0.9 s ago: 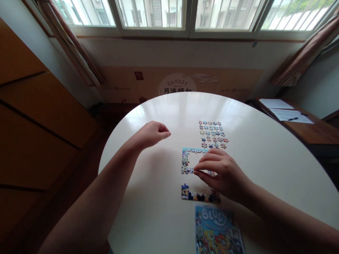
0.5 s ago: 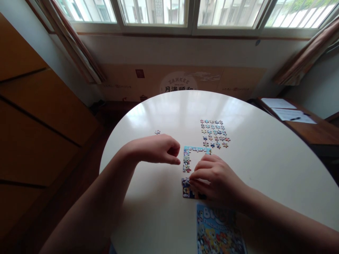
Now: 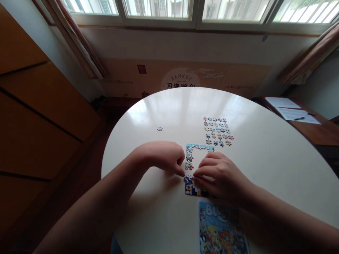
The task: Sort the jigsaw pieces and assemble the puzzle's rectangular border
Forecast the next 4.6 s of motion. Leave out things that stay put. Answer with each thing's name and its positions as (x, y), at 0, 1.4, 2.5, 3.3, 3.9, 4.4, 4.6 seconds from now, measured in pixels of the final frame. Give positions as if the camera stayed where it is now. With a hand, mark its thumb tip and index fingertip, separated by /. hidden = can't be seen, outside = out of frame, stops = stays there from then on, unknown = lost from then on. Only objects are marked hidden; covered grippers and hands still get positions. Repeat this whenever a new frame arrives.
left hand: (182, 176)/(173, 171) (188, 175)/(176, 169) (187, 175)/(176, 168) (188, 176)/(177, 168) stops
right hand: (196, 178)/(195, 181) (206, 185)/(198, 189) (201, 189)/(194, 189) (199, 193)/(192, 188) (199, 194)/(192, 188) (200, 192)/(192, 191) (201, 191)/(191, 190)

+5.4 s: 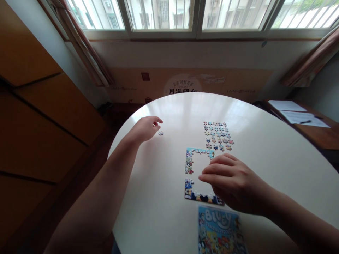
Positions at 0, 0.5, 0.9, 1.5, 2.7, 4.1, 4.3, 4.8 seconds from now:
pale multicolored jigsaw edge piece: (161, 133) (160, 133) (166, 135) (193, 168) (192, 177) (189, 175) stops
left hand: (162, 127)/(162, 126) (160, 136)/(162, 134) (166, 138)/(167, 136) (197, 171)/(198, 165) (186, 174)/(173, 170) (188, 167)/(179, 165) stops
right hand: (211, 181)/(199, 184) (213, 182)/(202, 187) (211, 175)/(200, 180) (200, 174)/(195, 173) (197, 182)/(197, 184) (192, 180)/(190, 180) (193, 181)/(190, 180) (198, 181)/(189, 179)

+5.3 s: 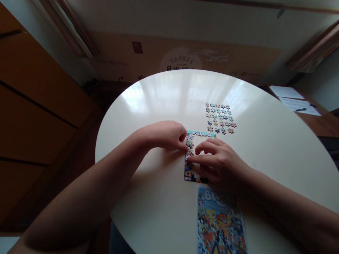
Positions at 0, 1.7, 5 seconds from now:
left hand: (186, 152)/(178, 149) (189, 158)/(177, 151) (176, 110)/(172, 114)
right hand: (194, 166)/(189, 163) (222, 158)/(213, 155) unknown

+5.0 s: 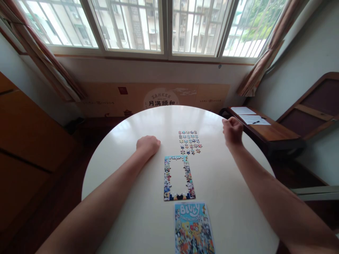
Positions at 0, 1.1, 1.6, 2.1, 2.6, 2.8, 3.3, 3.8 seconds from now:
left hand: (158, 141)/(155, 145) (149, 140)/(152, 139) (154, 143)/(157, 142) (149, 139)/(154, 135) (150, 141)/(153, 138) (151, 141)/(155, 140) (152, 142)/(158, 142) (153, 141)/(158, 141)

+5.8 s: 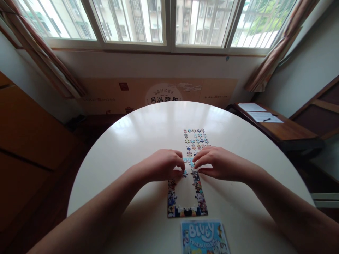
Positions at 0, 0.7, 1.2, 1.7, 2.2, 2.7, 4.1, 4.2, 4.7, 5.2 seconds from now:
light blue inner jigsaw piece: (184, 174) (186, 173) (185, 164) stops
left hand: (180, 173)/(185, 175) (181, 171)/(185, 174) (184, 164)/(185, 165) (186, 166)/(189, 164) (183, 165)/(188, 168) (174, 160)/(188, 166) (166, 143)/(172, 146) (164, 142)/(170, 144) stops
right hand: (199, 173)/(194, 175) (200, 172)/(197, 178) (200, 173)/(198, 179) (200, 172)/(198, 179) (201, 171)/(199, 178) (200, 171)/(197, 177) (197, 169)/(195, 175) (198, 167)/(195, 171) (199, 134)/(198, 136) (193, 135)/(197, 133)

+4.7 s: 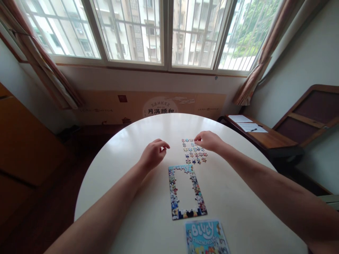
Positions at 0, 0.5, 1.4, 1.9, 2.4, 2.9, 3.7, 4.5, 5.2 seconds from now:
light blue inner jigsaw piece: (193, 145) (193, 145) (192, 156) (192, 161) (183, 168) stops
left hand: (164, 149)/(170, 150) (165, 150)/(170, 151) (188, 159)/(187, 162) (192, 163)/(189, 167) (182, 168)/(180, 170) (181, 169)/(180, 172) (182, 165)/(181, 165) (183, 169)/(181, 154) (182, 169)/(175, 149)
right hand: (197, 143)/(196, 145) (191, 144)/(194, 142) (194, 153)/(196, 158) (193, 161)/(195, 164) (194, 169)/(190, 171) (192, 174)/(187, 178) stops

